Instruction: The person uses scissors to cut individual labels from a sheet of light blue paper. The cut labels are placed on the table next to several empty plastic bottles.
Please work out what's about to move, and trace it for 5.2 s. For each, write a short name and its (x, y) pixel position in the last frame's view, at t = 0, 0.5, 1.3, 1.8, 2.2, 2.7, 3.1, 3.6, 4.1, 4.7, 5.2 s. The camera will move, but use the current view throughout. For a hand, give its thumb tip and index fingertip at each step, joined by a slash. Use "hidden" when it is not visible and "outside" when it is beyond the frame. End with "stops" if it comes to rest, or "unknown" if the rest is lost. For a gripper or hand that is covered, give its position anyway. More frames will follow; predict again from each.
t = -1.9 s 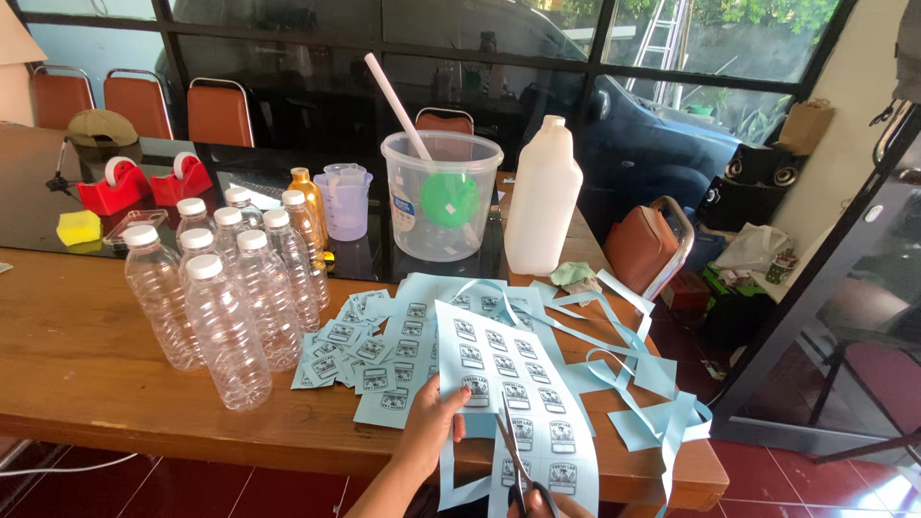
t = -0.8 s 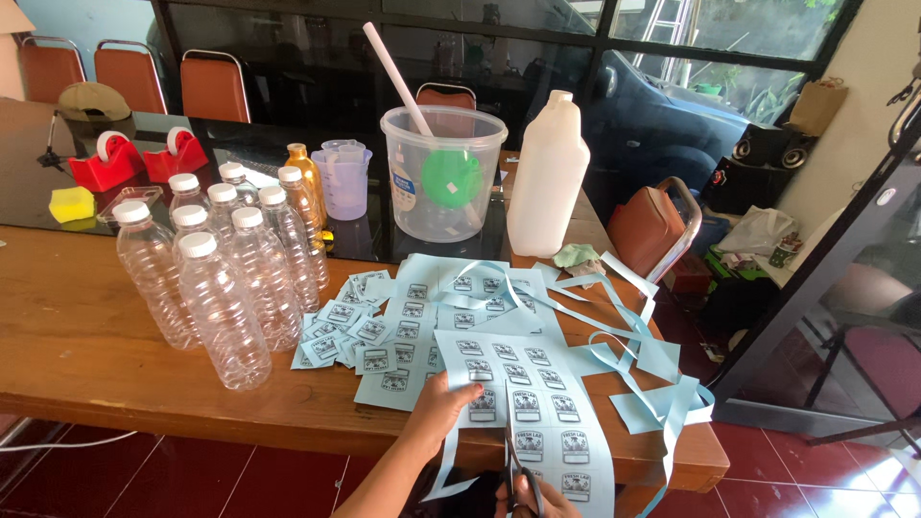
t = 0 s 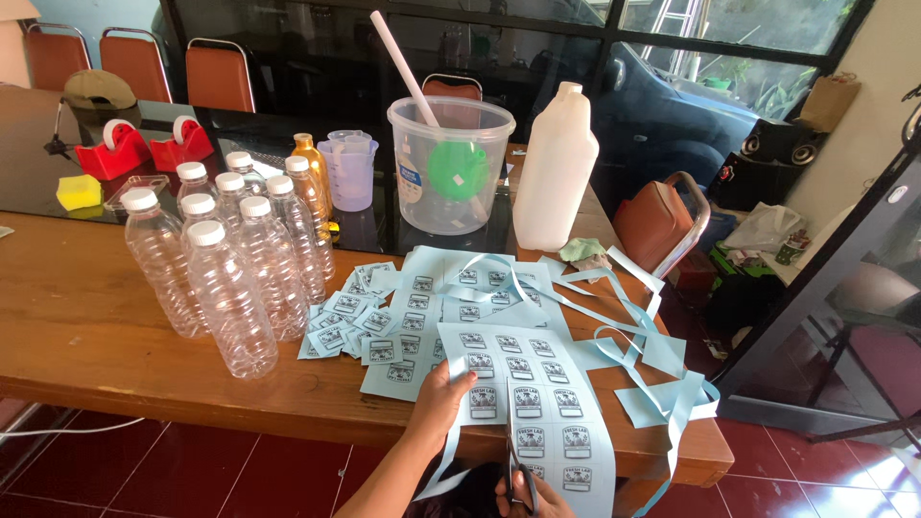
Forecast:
black-handled scissors: (511, 446) (510, 447) (509, 452) (510, 449) (510, 445) (510, 443) (509, 442) (511, 444) (540, 442) (552, 414) (550, 410)
left hand: (475, 373)/(475, 356) (473, 373)/(449, 351) (472, 376)/(457, 347) (472, 375)/(449, 351) (472, 377)/(465, 351) (474, 379)/(467, 351) (474, 379)/(467, 351) (474, 380)/(475, 354) (480, 381)/(455, 353) (477, 394)/(458, 345) (469, 382)/(457, 343)
right hand: (514, 468)/(497, 491) (510, 470)/(498, 493) (506, 474)/(500, 499) (508, 469)/(501, 494) (508, 466)/(500, 486) (509, 463)/(501, 485) (508, 459)/(501, 484) (512, 463)/(497, 489) (554, 454)/(548, 479) (571, 430)/(582, 446) (558, 425)/(572, 441)

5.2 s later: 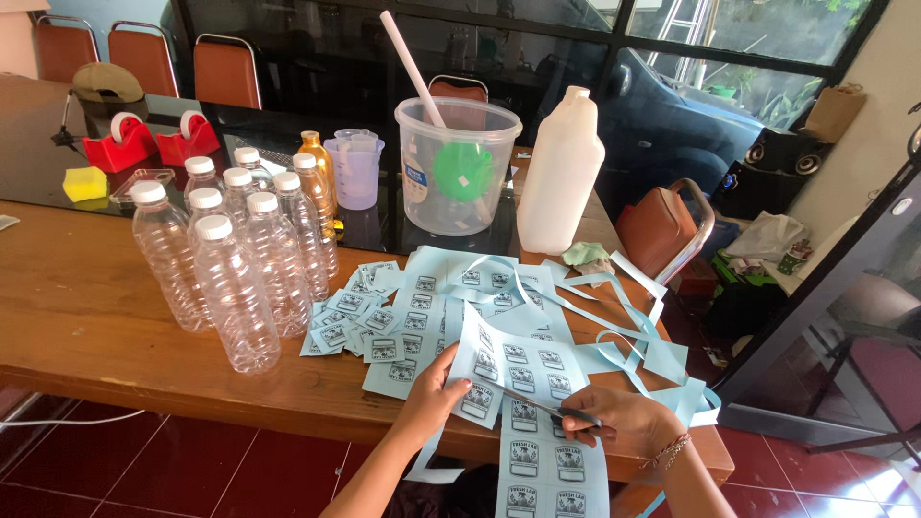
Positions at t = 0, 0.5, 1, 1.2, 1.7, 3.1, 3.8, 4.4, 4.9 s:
black-handled scissors: (548, 410) (549, 409) (548, 410) (544, 412) (540, 411) (531, 411) (529, 390) (566, 365) (550, 393)
light blue label sheet: (527, 413) (526, 414) (526, 415) (525, 414) (522, 416) (519, 414) (518, 396) (541, 360) (541, 381)
left hand: (468, 380)/(458, 341) (467, 382)/(457, 342) (467, 382)/(457, 342) (468, 384)/(460, 343) (468, 386)/(462, 344) (470, 390)/(464, 344) (460, 373)/(453, 335) (495, 357)/(498, 333) (525, 338)/(529, 339)
right hand: (557, 425)/(570, 441) (555, 426)/(573, 437) (556, 431)/(577, 435) (550, 428)/(576, 434) (545, 427)/(576, 430) (535, 427)/(565, 427) (529, 404)/(562, 410) (556, 376)/(555, 388) (543, 411)/(541, 421)

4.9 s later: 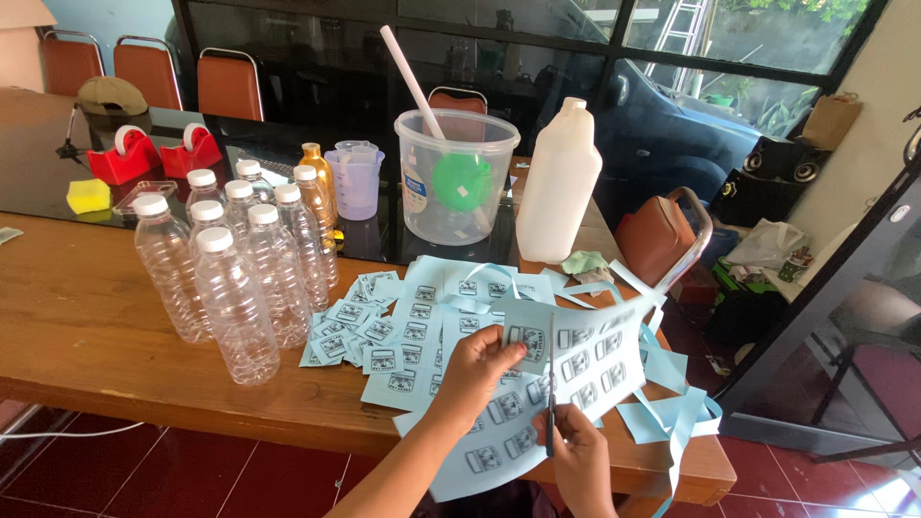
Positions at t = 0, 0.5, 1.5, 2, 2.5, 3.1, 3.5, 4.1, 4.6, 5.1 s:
black-handled scissors: (551, 403) (543, 408) (534, 414) (538, 409) (532, 399) stops
light blue label sheet: (541, 391) (510, 392) (505, 421) stops
left hand: (525, 348)/(529, 349) (495, 338)/(499, 351) (476, 367)/(488, 355) (475, 366)/(480, 378) (473, 368)/(476, 379) (473, 370)/(467, 386) (471, 370)/(462, 386) (480, 371)/(466, 382) (476, 373)/(475, 362) (473, 376)/(460, 391)
right hand: (544, 421)/(542, 432) (542, 433)/(532, 449) (536, 431)/(540, 456) (538, 428)/(556, 438) (537, 415)/(558, 428) stops

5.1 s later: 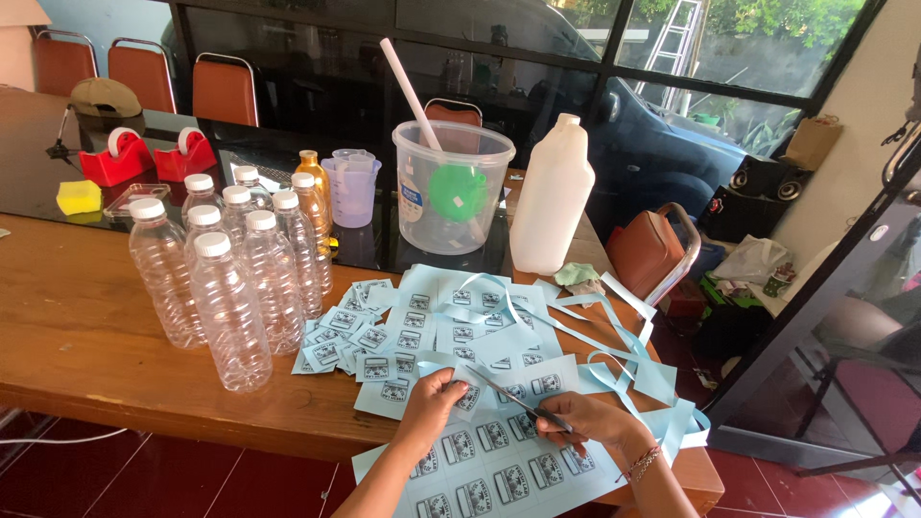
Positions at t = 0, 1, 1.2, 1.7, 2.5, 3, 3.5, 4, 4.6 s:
black-handled scissors: (528, 409) (527, 410) (528, 413) (527, 415) (523, 410) (520, 410) (525, 401) (542, 388) (544, 384)
small light blue cut label: hidden hidden hidden hidden hidden (471, 407) (462, 403) (358, 328) (371, 349)
left hand: (466, 384)/(453, 399) (473, 381)/(466, 400) (473, 381)/(460, 400) (474, 383)/(474, 396) (477, 390)/(480, 390) (478, 392)/(480, 395) (467, 381)/(456, 393) (378, 308)/(354, 292) (498, 379)/(489, 366)
right hand: (533, 423)/(549, 436) (532, 428)/(553, 436) (532, 428)/(553, 437) (530, 431)/(557, 436) (525, 432)/(553, 430) (519, 430)/(548, 432) (538, 413)/(542, 427) (535, 400)/(546, 417) (538, 400)/(548, 416)

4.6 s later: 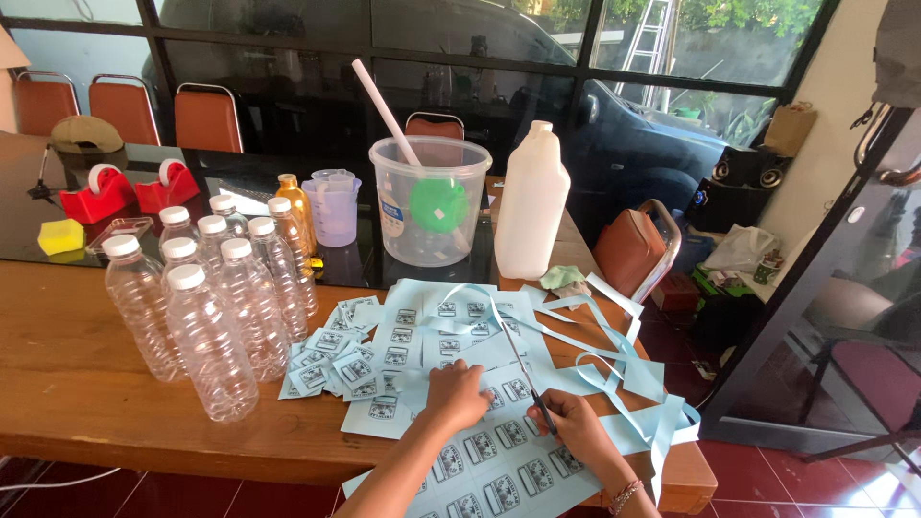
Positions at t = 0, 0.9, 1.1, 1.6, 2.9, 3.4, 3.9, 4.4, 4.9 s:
black-handled scissors: (532, 391) (543, 388) (543, 387) (547, 386) (512, 415) (510, 420) (508, 413) (509, 413) (503, 408)
light blue label sheet: (489, 439) (486, 441) (486, 442) (492, 436) (513, 390) (506, 382) (499, 387) stops
left hand: (488, 390)/(479, 377) (507, 406)/(498, 375) (517, 396)/(489, 383) (491, 380)/(487, 390) (466, 378)/(484, 383) (464, 369)/(463, 352) (459, 371)/(459, 368) (463, 377)/(460, 372) (463, 378)/(462, 370)
right hand: (527, 408)/(538, 424) (538, 401)/(540, 417) (540, 401)/(542, 416) (540, 398)/(549, 415) (513, 423)/(503, 453) (512, 437)/(510, 455) (513, 417)/(510, 454) (516, 416)/(511, 452) (505, 414)/(503, 447)

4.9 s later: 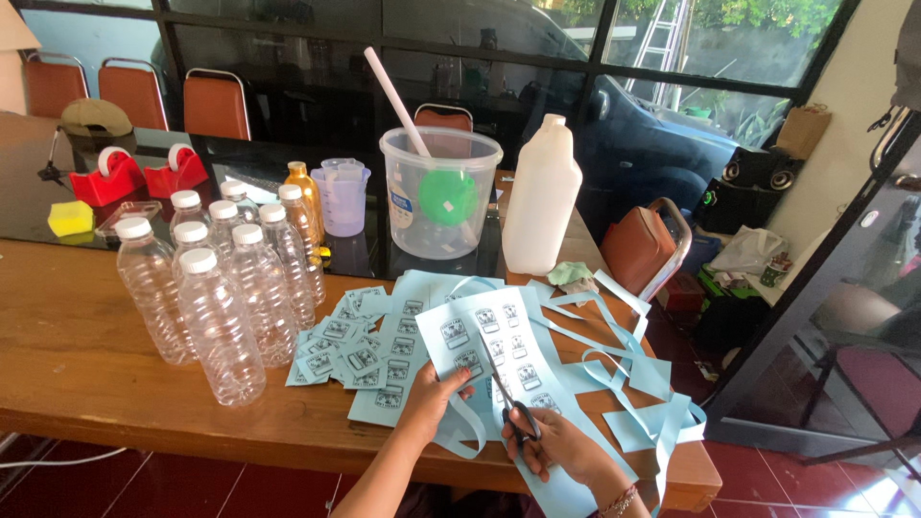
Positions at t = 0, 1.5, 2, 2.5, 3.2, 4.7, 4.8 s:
left hand: (469, 370)/(468, 361) (469, 373)/(468, 363) (472, 377)/(472, 364) (472, 379)/(472, 368) (468, 375)/(467, 371) (466, 370)/(454, 386) (465, 368)/(461, 376)

